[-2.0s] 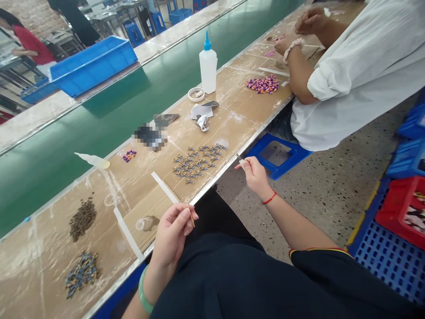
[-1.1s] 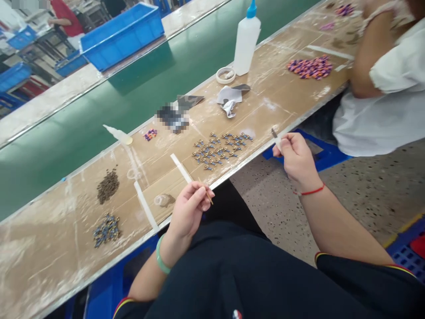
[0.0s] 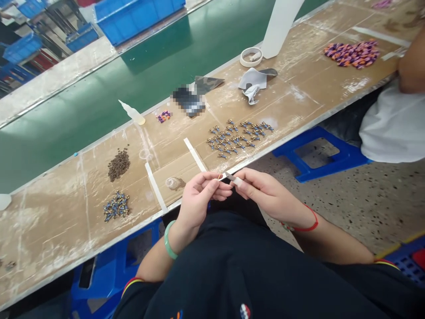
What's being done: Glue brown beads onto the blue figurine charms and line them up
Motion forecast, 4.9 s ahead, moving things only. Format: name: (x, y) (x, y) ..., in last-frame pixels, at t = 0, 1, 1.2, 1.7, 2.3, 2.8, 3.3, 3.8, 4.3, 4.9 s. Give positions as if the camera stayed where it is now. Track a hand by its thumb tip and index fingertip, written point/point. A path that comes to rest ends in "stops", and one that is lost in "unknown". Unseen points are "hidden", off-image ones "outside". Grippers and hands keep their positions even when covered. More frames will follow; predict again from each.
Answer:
small blade with white taped handle: (234, 179) (254, 182) (251, 183) (255, 182) (263, 189) (264, 190) (272, 197) (293, 175) (276, 200) (288, 198)
wooden toothpick: (221, 179) (247, 184) (249, 185) (253, 186) (264, 193) (265, 194) (271, 199) (277, 204) stops
left hand: (223, 179)/(218, 178) (257, 186)/(243, 186) (258, 185)/(245, 186) (263, 189)/(251, 189) (273, 194)/(262, 195) (279, 199)/(263, 200) (283, 201)/(267, 202) (290, 207)/(270, 209) (295, 208)/(271, 207) (297, 212)/(271, 208)
right hand: (236, 183)/(236, 193) (263, 181)/(255, 193) (256, 183)/(256, 195) (263, 180)/(258, 191) (271, 191)/(269, 203) (282, 184)/(275, 194) (282, 199)/(279, 212) (304, 183)/(292, 193) (288, 204)/(284, 216) (302, 199)/(294, 210)

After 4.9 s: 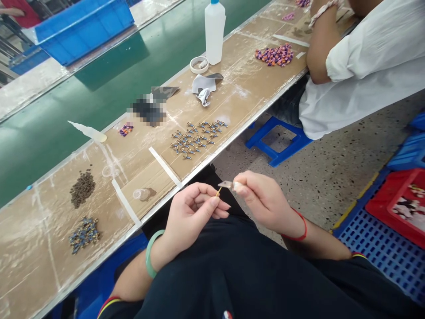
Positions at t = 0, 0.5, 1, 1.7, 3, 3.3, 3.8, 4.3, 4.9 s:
small blade with white taped handle: (229, 185) (221, 190) (224, 194) (232, 176) (269, 177) (239, 135) (220, 96) (169, 91) (178, 98)
wooden toothpick: (218, 191) (219, 195) (220, 199) (218, 196) (208, 193) (196, 182) (171, 189) (113, 187) (100, 192)
left hand: (227, 196)/(218, 198) (226, 199)/(219, 200) (225, 201)/(220, 202) (226, 202)/(217, 203) (209, 196)/(208, 198) (199, 187)/(195, 190) (164, 180)/(169, 187) (100, 179)/(118, 188) (88, 190)/(106, 193)
right hand: (236, 184)/(237, 194) (228, 189)/(230, 200) (232, 196)/(233, 207) (237, 182)/(236, 192) (253, 166)/(249, 180) (232, 142)/(234, 141) (214, 100)/(218, 95) (145, 95)/(146, 91) (102, 199)/(104, 192)

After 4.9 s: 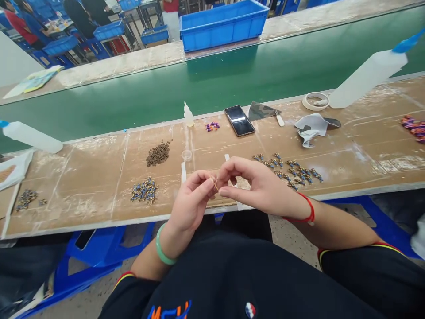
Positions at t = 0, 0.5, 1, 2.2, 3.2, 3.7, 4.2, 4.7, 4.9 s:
wooden toothpick: (216, 183) (247, 196) (245, 191) (242, 192) (248, 190) (248, 191) (247, 190) (246, 190) (229, 185)
left hand: (217, 180)/(213, 183) (123, 188)/(127, 187) (147, 181)/(148, 181) (156, 189)/(156, 188) (173, 177)/(174, 178) (153, 168)/(154, 168) (155, 168)/(157, 169) (155, 162)/(154, 167) (153, 168)/(153, 178)
right hand: (216, 190)/(219, 185) (245, 192)/(245, 197) (242, 189)/(243, 190) (240, 188)/(240, 189) (247, 184)/(246, 184) (248, 184)/(248, 186) unknown

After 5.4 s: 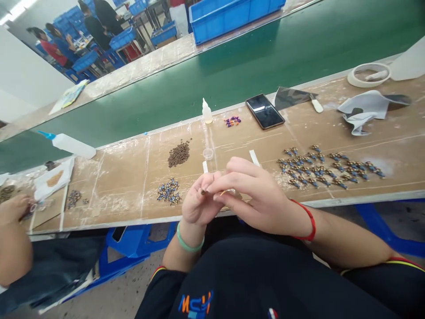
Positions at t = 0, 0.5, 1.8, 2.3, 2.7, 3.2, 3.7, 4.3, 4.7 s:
wooden toothpick: (224, 191) (236, 193) hidden hidden hidden hidden (230, 161) (231, 189) (228, 188)
small brown bead: (203, 191) hidden hidden hidden hidden (214, 180) (199, 185) (199, 191) (203, 193)
left hand: (205, 190)/(204, 193) (221, 176)/(225, 178) (229, 182)/(225, 177) (241, 192)/(235, 188) (243, 193)/(239, 191) (212, 181)/(216, 181) (194, 184)/(202, 190) (198, 191)/(202, 195) (202, 191)/(206, 195)
right hand: (216, 190)/(208, 199) (232, 182)/(226, 187) (229, 174)/(235, 178) (232, 189)/(235, 167) (231, 187)/(237, 165) (230, 163)/(227, 164) (225, 161)/(223, 161) (233, 185)/(230, 188) (232, 185)/(230, 189)

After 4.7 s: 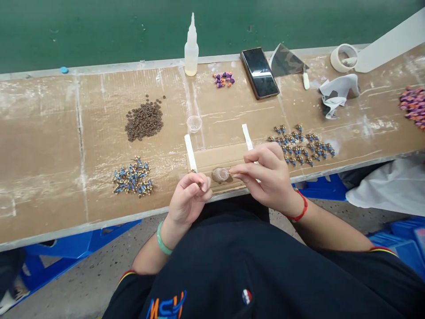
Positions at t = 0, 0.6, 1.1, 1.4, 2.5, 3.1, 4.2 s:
wooden toothpick: (230, 175) (223, 194) (236, 185) (232, 175) (230, 191) (238, 176) (230, 189)
small brown bead: (200, 185) (210, 191) (212, 189) (207, 188) (215, 190) stops
left hand: (202, 185)/(202, 187) (213, 193)/(211, 192) (214, 189)/(212, 191) (211, 188)/(209, 190) (219, 191)/(215, 188) (218, 189)/(213, 192) (219, 189)/(214, 187)
right hand: (236, 170)/(232, 175) (237, 192)/(227, 194) (250, 183)/(241, 184) (237, 173)/(235, 177) (238, 188)/(230, 189) (245, 176)/(241, 178) (238, 188)/(229, 190)

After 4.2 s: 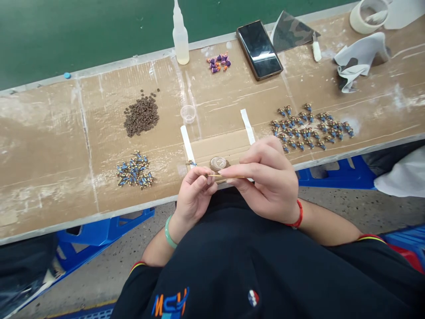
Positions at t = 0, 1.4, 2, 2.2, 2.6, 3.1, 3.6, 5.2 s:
wooden toothpick: (218, 175) (229, 164) (193, 107) (193, 109) hidden hidden hidden hidden
blue and gold figurine charm: (191, 162) (191, 162) (191, 162) (191, 162) (191, 162) (180, 163) (159, 223) (173, 238)
small brown bead: (207, 175) (204, 176) (184, 176) (180, 176) (151, 180) (144, 201) (154, 225) (174, 224)
left hand: (209, 177)/(208, 175) (205, 176)/(205, 179) (182, 176)/(186, 179) (179, 176)/(183, 177) (146, 181)/(150, 179) (141, 203)/(151, 198) (148, 227)/(155, 219) (179, 239)/(175, 235)
right hand: (227, 174)/(217, 176) (239, 164)/(234, 167) (196, 105)/(191, 106) (195, 108)/(191, 103) (197, 151)/(200, 156) (186, 161)/(186, 164) (159, 229)/(170, 229) (174, 251)/(190, 256)

